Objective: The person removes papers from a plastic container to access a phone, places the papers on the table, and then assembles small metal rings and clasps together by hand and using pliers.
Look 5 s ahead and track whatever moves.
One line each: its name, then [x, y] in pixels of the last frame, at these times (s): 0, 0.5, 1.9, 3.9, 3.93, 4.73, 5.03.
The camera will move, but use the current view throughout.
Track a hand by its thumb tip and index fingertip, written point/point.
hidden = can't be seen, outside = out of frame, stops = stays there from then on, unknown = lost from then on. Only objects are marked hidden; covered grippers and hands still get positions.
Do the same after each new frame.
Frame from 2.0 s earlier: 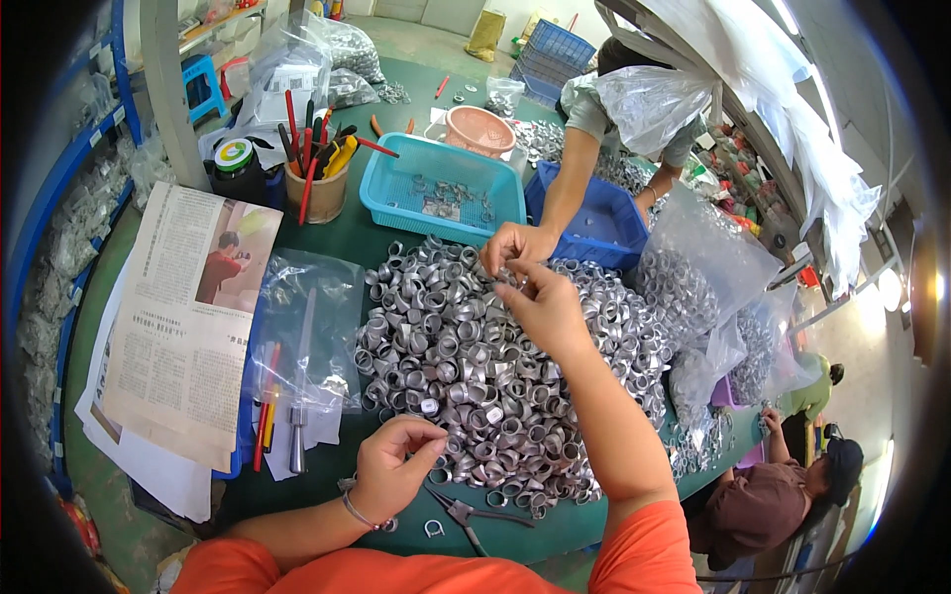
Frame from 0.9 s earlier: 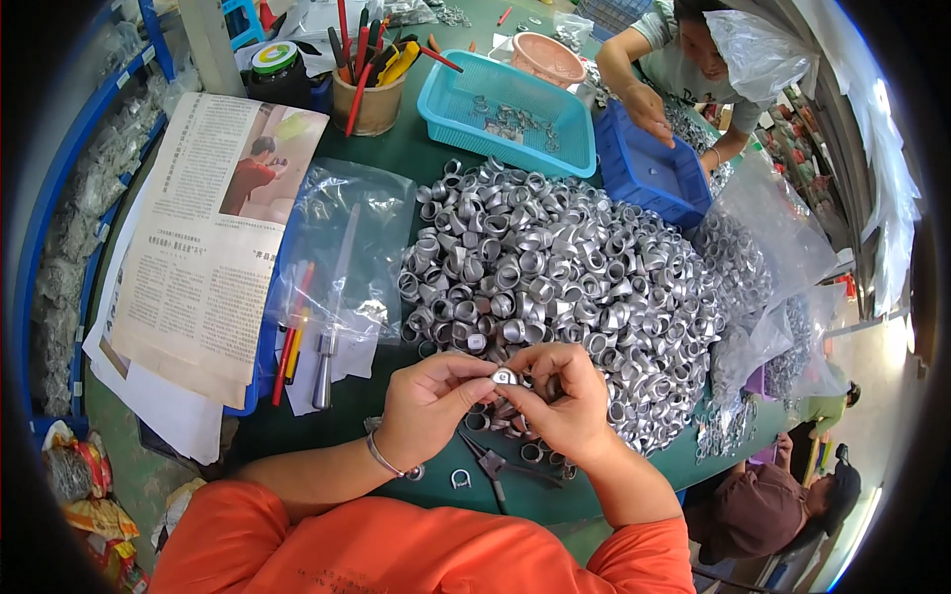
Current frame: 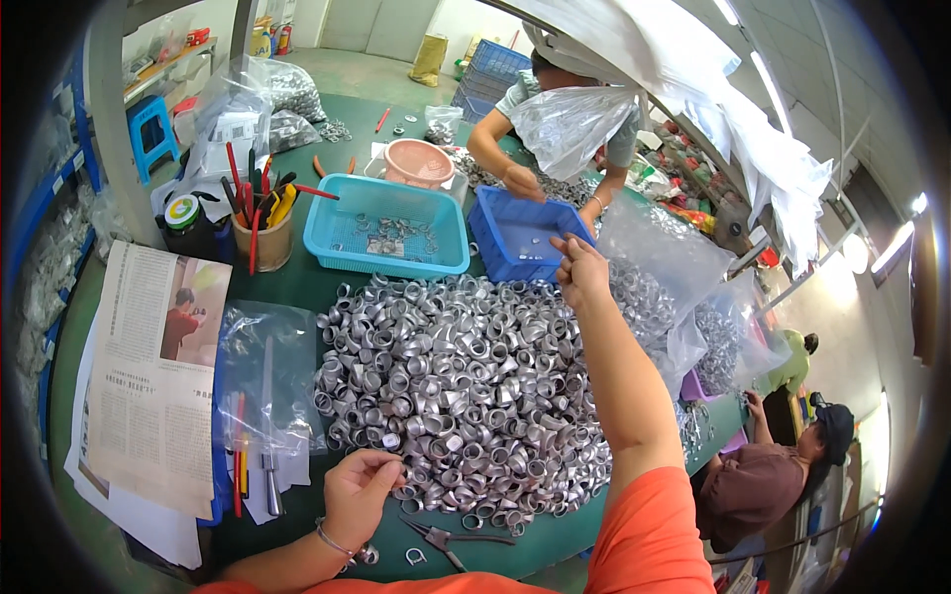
small shiny metal piece: [563, 241] [523, 239] [480, 258] [562, 229] [562, 229] hidden hidden
left hand: [393, 464]/[395, 459] [395, 463]/[397, 458] [405, 467]/[409, 462] [396, 465]/[397, 460] [394, 465]/[396, 460] [332, 516]/[330, 506] [365, 554]/[360, 546]
right hand: [570, 236]/[561, 234] [523, 237]/[523, 242] [480, 262]/[476, 256] [583, 217]/[571, 223] [588, 217]/[577, 220] [466, 583]/[479, 530] [468, 575]/[487, 526]

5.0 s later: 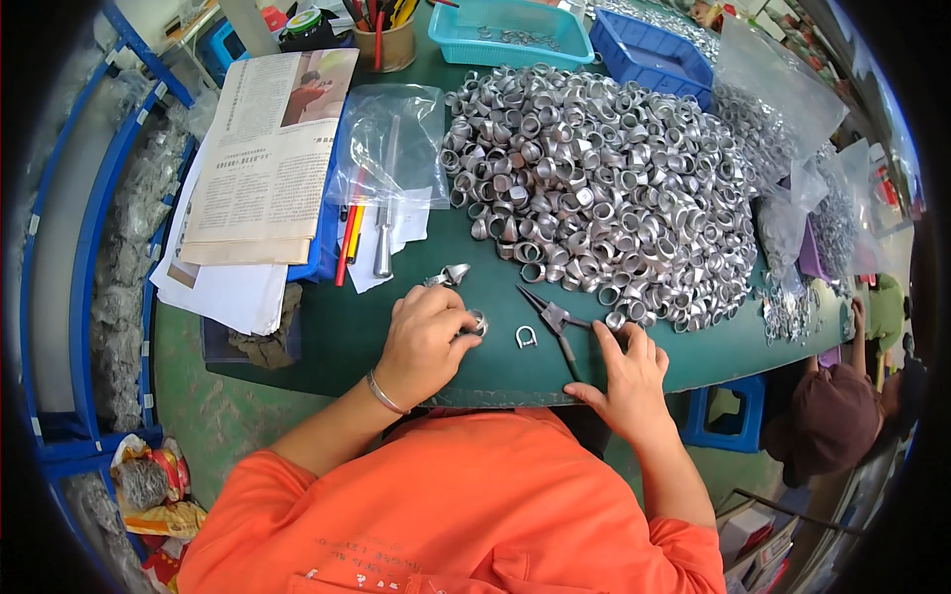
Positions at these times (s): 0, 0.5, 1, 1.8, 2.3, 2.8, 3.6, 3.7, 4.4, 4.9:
pliers with green and dark handles: [554, 318] [560, 324] [575, 359] [608, 385] [612, 368] [529, 276] stops
tapered steel ring mandrel: [388, 200] [388, 200] [388, 200] [388, 200] [388, 200] [388, 200] [383, 206] [394, 209] [554, 407] [535, 400]
clear plastic bag: [388, 146] [388, 146] [388, 146] [388, 146] [388, 146] [388, 146] [388, 146] [388, 124] [404, 140] [404, 140]
silver signet ring: [477, 322] [491, 373] [493, 366] [546, 375] [542, 371] [466, 369] [482, 373] [483, 372] [487, 372] [487, 380]
silver signet ring: [475, 333] [477, 354] [480, 373] [536, 380] [531, 376] hidden hidden hidden [475, 377] [476, 385]
left hand: [470, 340]/[467, 325] [491, 380]/[492, 355] [492, 379]/[483, 358] [537, 388]/[535, 368] [538, 380]/[539, 360] [475, 378]/[468, 360] [491, 380]/[485, 365] [491, 380]/[488, 364] [486, 386]/[479, 365] [485, 394]/[475, 375]
right hand: [573, 391]/[605, 326] [565, 382]/[603, 338] [584, 425]/[615, 374] [578, 423]/[554, 404] [618, 418]/[615, 405] [568, 261]/[562, 243] [412, 237]/[389, 228] [433, 223]/[390, 204] [551, 429]/[553, 377] [546, 422]/[534, 374]

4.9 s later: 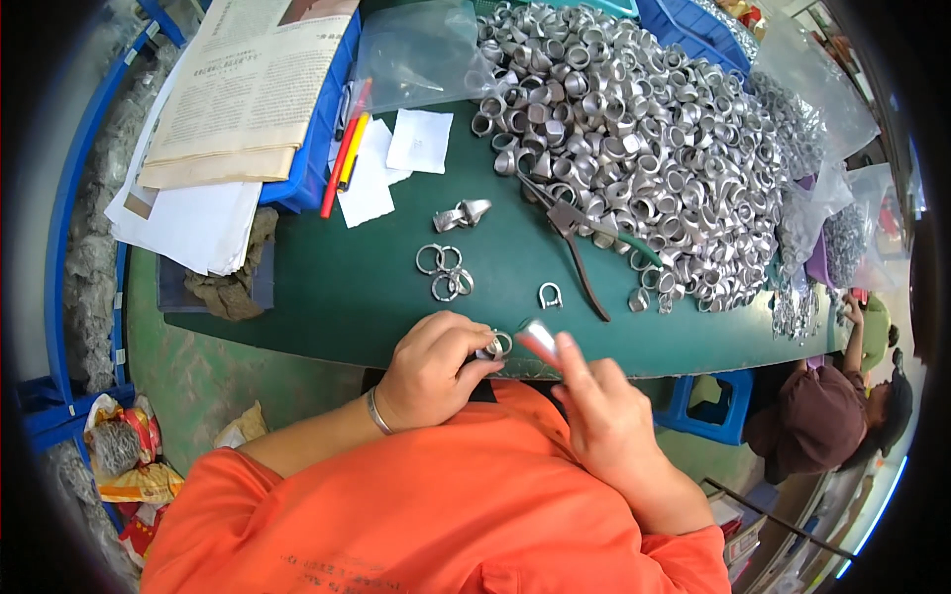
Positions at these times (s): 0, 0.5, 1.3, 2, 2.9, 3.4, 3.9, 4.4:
tapered steel ring mandrel: [565, 371] [594, 358] [588, 316] [374, 150] [389, 135] stops
silver signet ring: [501, 343] [516, 328] stops
silver signet ring: [489, 349] [485, 343] [473, 323] [482, 324] hidden hidden hidden hidden
interlocked silver rings: [452, 284] [452, 284] [452, 284] [452, 284] [452, 284] [480, 283] [489, 302] [500, 357]
left hand: [493, 360]/[487, 336] [490, 352]/[487, 333] [463, 321]/[464, 310] [485, 344]/[478, 333] [459, 301]/[446, 232] [431, 295]/[423, 256] [463, 306]/[466, 291] [474, 363]/[481, 352]
right hand: [563, 396]/[559, 340] [579, 378]/[591, 319] [579, 331]/[587, 276] [385, 232]/[362, 222] [583, 195]/[562, 172] [501, 280]/[497, 263] [498, 321]/[507, 307] [504, 376]/[501, 371]

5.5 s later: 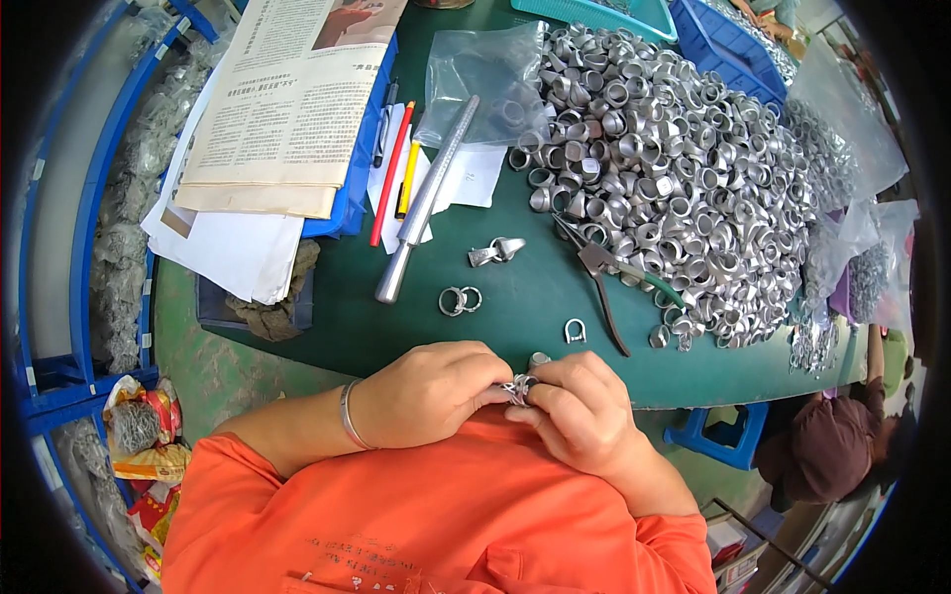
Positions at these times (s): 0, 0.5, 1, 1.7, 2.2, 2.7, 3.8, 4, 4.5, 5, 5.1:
interlocked silver rings: [519, 389] [507, 395] [511, 329] [520, 311] stops
interlocked silver rings: [461, 300] [461, 300] [465, 311] [505, 348] [503, 340] [505, 346] [515, 360] [516, 371] [531, 370] [541, 381] [533, 375]
left hand: [502, 397]/[503, 379] [495, 401]/[489, 391] [460, 326]/[471, 291] [493, 366]/[499, 332] [488, 346]/[501, 325] [494, 351]/[496, 336] [496, 361]/[499, 356] [502, 371]/[500, 362] [499, 360]/[500, 351] stops
right hand: [520, 409]/[535, 392] [510, 401]/[505, 374] [520, 337]/[506, 305] [543, 356]/[520, 327] [515, 356]/[519, 320] [520, 363]/[523, 330] [518, 377]/[534, 371] [520, 378]/[538, 370] [516, 384]/[534, 376] [519, 381]/[525, 347] [515, 377]/[522, 348]

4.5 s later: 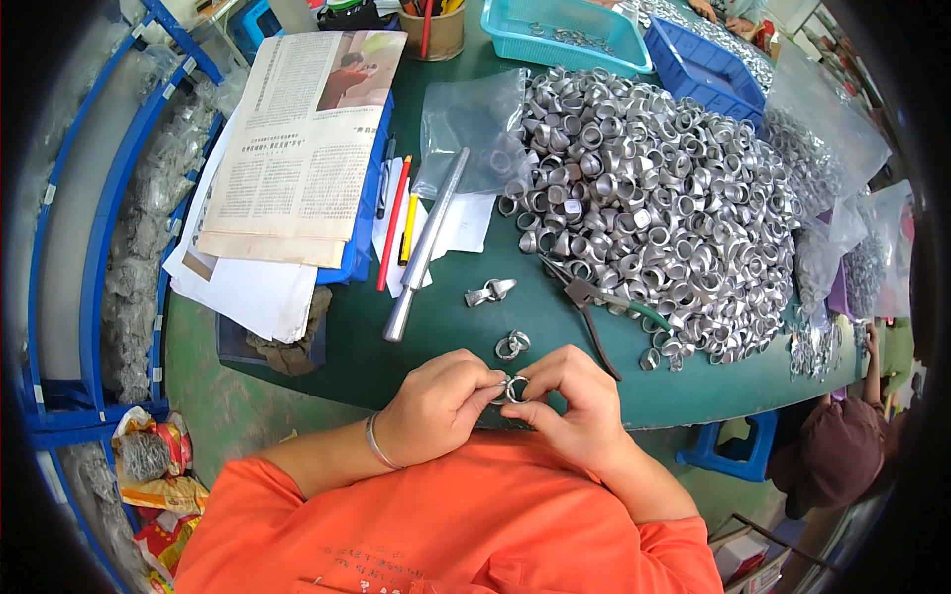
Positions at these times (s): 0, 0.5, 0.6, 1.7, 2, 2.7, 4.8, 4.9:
interlocked silver rings: [513, 389] [518, 396] [513, 391] [516, 366] [512, 376] [524, 386] [516, 398] [517, 402]
left hand: [494, 387]/[494, 379] [502, 388]/[501, 383] [499, 387]/[498, 378] [506, 381]/[503, 367] [503, 391]/[510, 348] [509, 379]/[515, 383] [506, 416]/[501, 417] [507, 418]/[506, 423]
right hand: [511, 408]/[526, 399] [514, 406]/[517, 374] [511, 403]/[514, 375] [510, 389]/[524, 367] [520, 387]/[534, 375] [522, 399]/[534, 392] [519, 416]/[526, 396] [516, 422]/[526, 406]

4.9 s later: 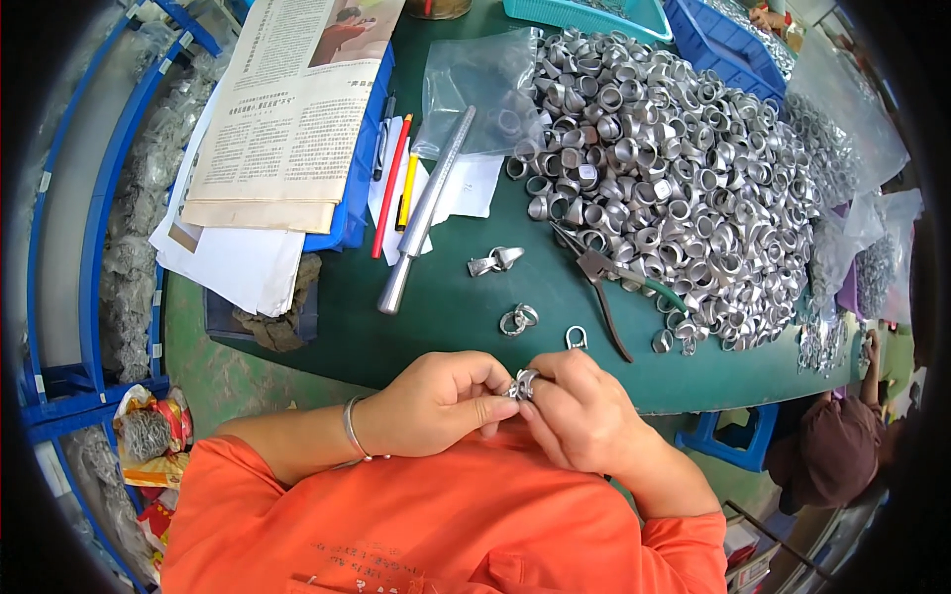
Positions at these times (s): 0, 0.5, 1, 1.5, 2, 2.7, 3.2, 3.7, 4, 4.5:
interlocked silver rings: [523, 386] [531, 427] [530, 427] [506, 371] [522, 385] [501, 371] [496, 358] stops
left hand: [511, 403]/[509, 408] [524, 420]/[492, 446] [521, 416]/[503, 452] [497, 388]/[496, 349] [501, 397]/[512, 375] [489, 375]/[480, 362] [484, 295]/[482, 280] [492, 293]/[504, 264] [515, 295]/[518, 241] [520, 307]/[532, 248]
right hand: [520, 406]/[532, 390] [509, 450]/[530, 441] [512, 442]/[527, 437] [532, 376]/[535, 354] [535, 377]/[533, 358] [547, 374]/[531, 356] [536, 347]/[539, 333] [611, 358]/[655, 278] [622, 348]/[645, 275] [609, 321]/[629, 271]

